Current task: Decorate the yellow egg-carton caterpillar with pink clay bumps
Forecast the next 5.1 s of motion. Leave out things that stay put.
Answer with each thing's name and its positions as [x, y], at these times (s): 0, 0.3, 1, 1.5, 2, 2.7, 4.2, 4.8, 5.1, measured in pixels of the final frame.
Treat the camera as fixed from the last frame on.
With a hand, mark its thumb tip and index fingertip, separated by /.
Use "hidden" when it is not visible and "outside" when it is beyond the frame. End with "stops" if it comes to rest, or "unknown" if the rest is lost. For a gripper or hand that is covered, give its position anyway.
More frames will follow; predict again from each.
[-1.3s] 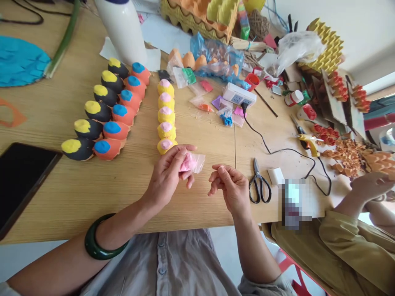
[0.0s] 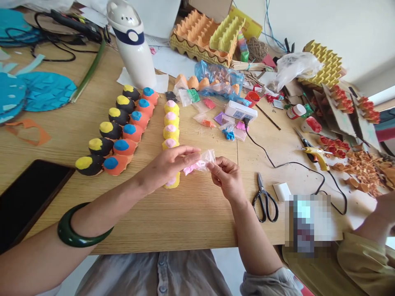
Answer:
small clear bag of light pink clay: [199, 164] [192, 170] [192, 170] [207, 116] [216, 117] stops
left hand: [205, 158]/[203, 160] [209, 160]/[197, 168] [207, 160]/[196, 171] [211, 105]/[208, 113] [222, 160]/[224, 160] [206, 163]/[208, 164] [193, 157]/[196, 158] [195, 160]/[201, 160] [197, 165]/[203, 166]
right hand: [206, 162]/[211, 170] [202, 168]/[206, 176] [204, 165]/[205, 177] [211, 169]/[210, 158] [238, 148]/[216, 146] [207, 164]/[196, 158] [242, 163]/[207, 158] [244, 160]/[211, 154] [247, 161]/[212, 152]

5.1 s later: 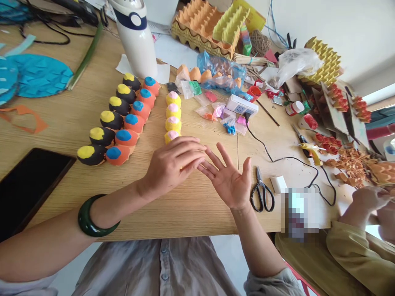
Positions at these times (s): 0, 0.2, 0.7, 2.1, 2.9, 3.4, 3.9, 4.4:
yellow egg-carton caterpillar with pink bumps: [173, 129] [173, 129] [173, 129] [173, 129] [173, 129] [173, 129] [183, 127] [186, 127]
left hand: [202, 156]/[208, 156] [202, 150]/[208, 152] [216, 156]/[219, 161] [180, 158]/[172, 130] [185, 149]/[191, 145] [179, 146]/[176, 139] [172, 143]/[176, 140] [177, 144]/[186, 144]
right hand: [250, 153]/[216, 143] [246, 153]/[211, 144] [214, 169]/[205, 156] [189, 147]/[190, 147] [198, 146]/[196, 154] [194, 147]/[193, 149] [195, 148]/[193, 150] [192, 146]/[193, 159]

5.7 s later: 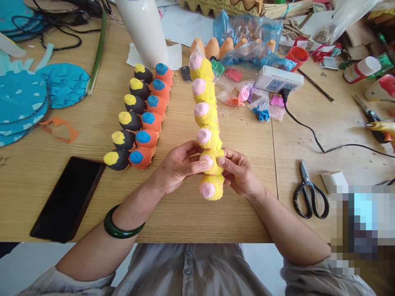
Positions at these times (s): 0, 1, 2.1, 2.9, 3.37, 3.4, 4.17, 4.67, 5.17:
yellow egg-carton caterpillar with pink bumps: [207, 124] [211, 120] [199, 121] [204, 126] [209, 128] [209, 128] [214, 133] [213, 128] [224, 124]
left hand: [212, 161]/[213, 149] [211, 162]/[216, 137] [202, 144]/[207, 137] [200, 143]/[207, 139] [209, 149]/[213, 145] [209, 149]/[213, 145] [215, 164]/[217, 144] [209, 159]/[214, 138] unknown
right hand: [216, 158]/[219, 164] [222, 151]/[223, 159] [224, 149]/[223, 141] [222, 152]/[225, 152] [215, 168]/[212, 167] [214, 168]/[211, 168] [212, 167]/[210, 166] [224, 149]/[215, 163] [221, 154]/[220, 155]

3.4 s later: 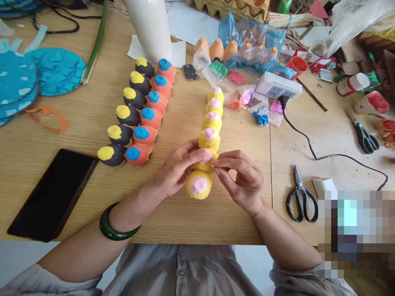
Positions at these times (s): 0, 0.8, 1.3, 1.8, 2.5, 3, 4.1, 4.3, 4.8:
yellow egg-carton caterpillar with pink bumps: [210, 129] [215, 134] [215, 129] [226, 125] [233, 129] [236, 127] [228, 127] [226, 128] [219, 130]
left hand: [210, 150]/[213, 146] [215, 165]/[217, 146] [210, 160]/[215, 139] unknown
right hand: [214, 169]/[212, 168] [212, 168]/[211, 167] [225, 151]/[215, 164] [222, 156]/[220, 156] [218, 160]/[219, 159] [213, 166]/[216, 166] [205, 174]/[210, 174] [209, 169]/[213, 168] [208, 167]/[212, 164]

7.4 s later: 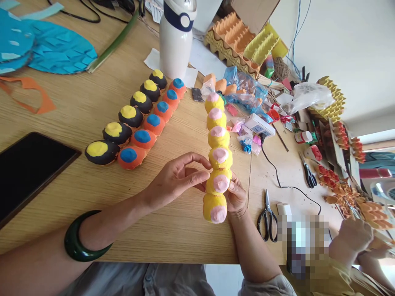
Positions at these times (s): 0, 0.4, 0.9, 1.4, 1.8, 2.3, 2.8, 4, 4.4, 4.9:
left hand: [211, 174]/[212, 168] [217, 196]/[214, 169] [219, 191]/[212, 170] [218, 193]/[213, 174] [217, 200]/[218, 167] [218, 187]/[221, 165] [217, 190]/[218, 167] [218, 187]/[219, 170] [215, 176]/[216, 170] [217, 184]/[215, 168]
right hand: [227, 183]/[218, 175] [223, 181]/[215, 175] [220, 181]/[214, 175] [219, 184]/[214, 179] [222, 178]/[216, 176] [220, 181]/[217, 179] [219, 183]/[216, 182] [223, 181]/[218, 177] [219, 181]/[216, 178] [215, 181]/[213, 179]

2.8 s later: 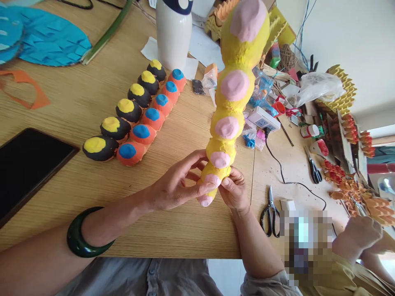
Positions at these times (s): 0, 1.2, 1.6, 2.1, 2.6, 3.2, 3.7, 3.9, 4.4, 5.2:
yellow egg-carton caterpillar with pink bumps: [225, 141] [219, 141] [215, 140] [217, 140] [213, 141] [211, 141] [211, 139] [213, 139] [216, 139] [216, 139]
left hand: [220, 187]/[220, 163] [220, 184]/[222, 166] [217, 173]/[219, 166] [219, 180]/[217, 164] [215, 175]/[214, 164] [212, 171]/[217, 164] [214, 169]/[214, 163] [217, 176]/[219, 163] [216, 179]/[215, 162] [214, 174]/[216, 159]
right hand: [222, 179]/[219, 178] [225, 177]/[220, 173] [221, 177]/[218, 174] [217, 178]/[215, 175] [212, 179]/[210, 178] [218, 174]/[215, 174] stops

